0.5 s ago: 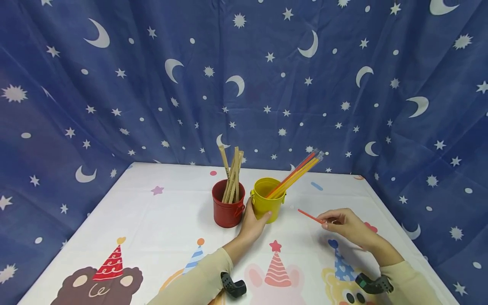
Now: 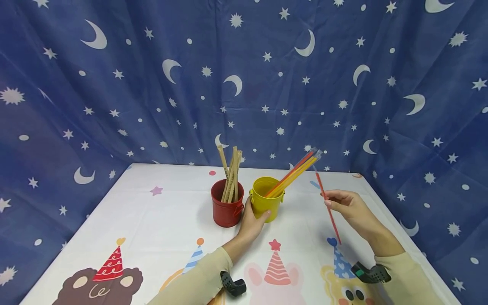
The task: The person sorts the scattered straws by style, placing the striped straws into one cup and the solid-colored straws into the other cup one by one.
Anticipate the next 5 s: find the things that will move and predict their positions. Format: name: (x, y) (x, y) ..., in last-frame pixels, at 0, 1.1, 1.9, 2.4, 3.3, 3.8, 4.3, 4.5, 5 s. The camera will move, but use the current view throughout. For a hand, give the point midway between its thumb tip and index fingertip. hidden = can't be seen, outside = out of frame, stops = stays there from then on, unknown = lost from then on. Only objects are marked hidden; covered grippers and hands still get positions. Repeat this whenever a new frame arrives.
red plastic straw in clear wrapper: (328, 206) (311, 174) (320, 169) (321, 167) (320, 165) (313, 168) (308, 170) (304, 171) (299, 173)
right hand: (321, 199) (312, 164) (328, 161) (332, 160) (328, 159) (320, 162) (313, 165) (309, 166) (303, 170)

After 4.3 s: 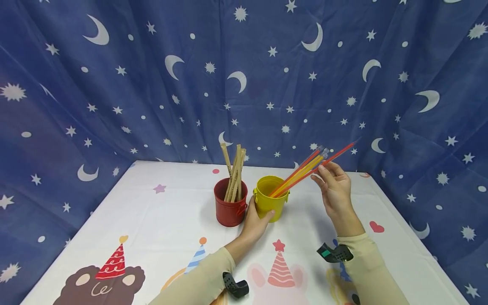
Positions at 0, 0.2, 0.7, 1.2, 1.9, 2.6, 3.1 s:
red plastic straw in clear wrapper: (314, 169) (310, 171) (304, 173) (300, 175) (297, 179) stops
right hand: (320, 164) (315, 165) (309, 169) (304, 171) (300, 174) (296, 176) (295, 177)

